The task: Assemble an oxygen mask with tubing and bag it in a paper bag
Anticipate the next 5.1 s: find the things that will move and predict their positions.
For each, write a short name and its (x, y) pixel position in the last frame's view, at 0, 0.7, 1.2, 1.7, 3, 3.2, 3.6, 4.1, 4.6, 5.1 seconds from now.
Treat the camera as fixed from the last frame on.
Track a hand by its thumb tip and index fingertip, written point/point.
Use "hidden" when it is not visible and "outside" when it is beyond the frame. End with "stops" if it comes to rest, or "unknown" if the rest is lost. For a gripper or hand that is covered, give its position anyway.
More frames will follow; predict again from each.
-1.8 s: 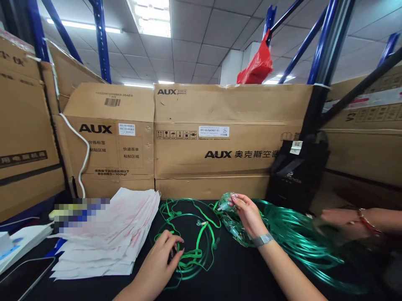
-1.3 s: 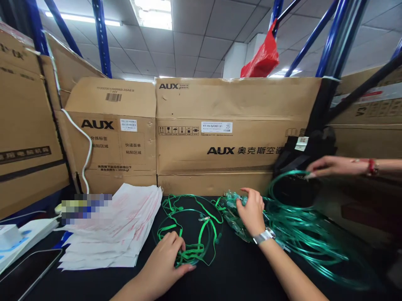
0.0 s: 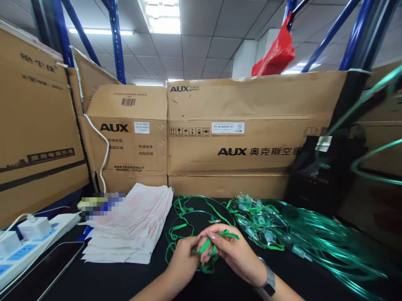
coiled green oxygen tubing: (195, 238) (195, 238) (195, 238) (195, 238) (195, 238) (195, 238) (195, 238) (195, 238) (185, 218) (188, 220)
oxygen mask with green elastic strap: (209, 245) (198, 254) (228, 217) (254, 207) (250, 208) (250, 208) (250, 208) (250, 208) hidden hidden
left hand: (210, 247)/(209, 253) (203, 242)/(204, 239) (198, 251)/(219, 238) (207, 262)/(202, 265) unknown
right hand: (209, 233)/(202, 235) (198, 263)/(191, 246) (231, 209)/(231, 212) (264, 207)/(260, 193) unknown

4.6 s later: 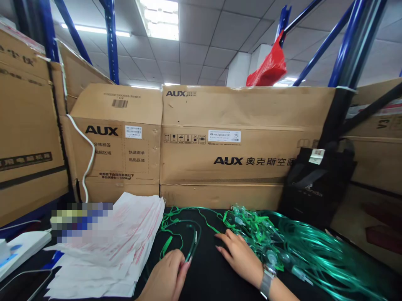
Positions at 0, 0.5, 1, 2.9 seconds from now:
coiled green oxygen tubing: (177, 247) (180, 252) (181, 257) (194, 275)
left hand: (185, 261)/(183, 272) (191, 265)/(189, 263) (196, 281)/(195, 286) outside
right hand: (221, 245)/(215, 237) (216, 239)/(214, 226) (204, 253)/(200, 256) (210, 244)/(204, 237)

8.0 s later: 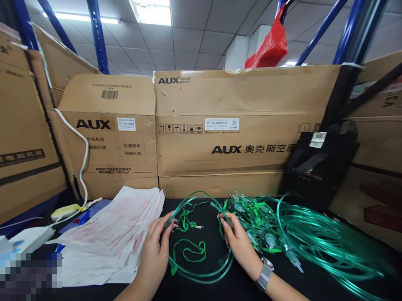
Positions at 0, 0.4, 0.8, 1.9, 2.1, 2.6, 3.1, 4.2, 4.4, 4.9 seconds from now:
coiled green oxygen tubing: (200, 240) (201, 231) (200, 245) (215, 236) (224, 208) (218, 230) (212, 255) (223, 278) (214, 270) (202, 256)
left hand: (171, 226)/(174, 214) (167, 226)/(168, 225) (165, 252)/(172, 249) (197, 249)/(200, 241) outside/(210, 252) (179, 229)/(180, 213) (175, 220)/(171, 211) (205, 256)/(211, 270) (204, 253)/(217, 271) (175, 228)/(183, 228)

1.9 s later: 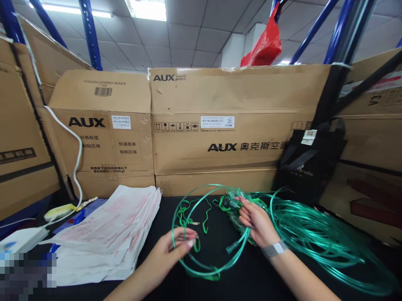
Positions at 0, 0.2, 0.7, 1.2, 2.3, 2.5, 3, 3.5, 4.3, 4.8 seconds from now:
coiled green oxygen tubing: (210, 232) (219, 205) (214, 225) (208, 250) (218, 271) (209, 263) (198, 250) (200, 252) (204, 252) (197, 250)
left hand: (193, 244)/(196, 236) (205, 298)/(206, 246) (175, 225)/(176, 210) (171, 216)/(167, 209) (201, 250)/(206, 264) (200, 248)/(212, 265) (172, 225)/(179, 225) (167, 221)/(176, 225) (185, 224)/(195, 238) (180, 216)/(184, 232)
right hand: (239, 198)/(239, 200) (251, 192)/(248, 196) (239, 199)/(238, 201) (221, 211)/(214, 223) (213, 218)/(212, 222) (208, 233)/(198, 229) outside/(173, 291) (235, 280)/(235, 290) (205, 230)/(202, 219) (209, 223)/(205, 230)

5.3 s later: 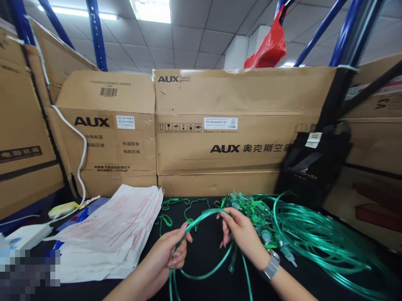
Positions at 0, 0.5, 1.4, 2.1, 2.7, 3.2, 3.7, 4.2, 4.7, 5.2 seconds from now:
coiled green oxygen tubing: (207, 249) (196, 251) (203, 250) (200, 251) (209, 249) (200, 266) (207, 260) (207, 250) (202, 256) (200, 254)
left hand: (190, 226)/(193, 241) (174, 215)/(180, 230) (187, 228)/(186, 237) (173, 221)/(182, 230) (182, 222)/(196, 224) unknown
right hand: (218, 213)/(216, 218) (206, 239)/(201, 221) (220, 211)/(216, 215) (211, 220)/(208, 210) (226, 207)/(221, 203) (217, 213)/(211, 209) (224, 211)/(218, 208) (226, 211)/(222, 213) (225, 211)/(223, 215) (217, 220)/(215, 211)

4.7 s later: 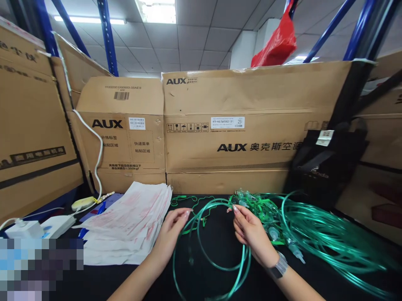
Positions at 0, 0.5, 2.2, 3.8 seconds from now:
coiled green oxygen tubing: (211, 247) (209, 245) (342, 242) (335, 242)
left hand: (189, 214)/(191, 212) (188, 214)/(190, 230) (200, 229)/(203, 235) (201, 247)/(206, 245)
right hand: (232, 207)/(230, 211) (225, 215)/(222, 207) (361, 229)/(384, 224) (221, 240)/(210, 236)

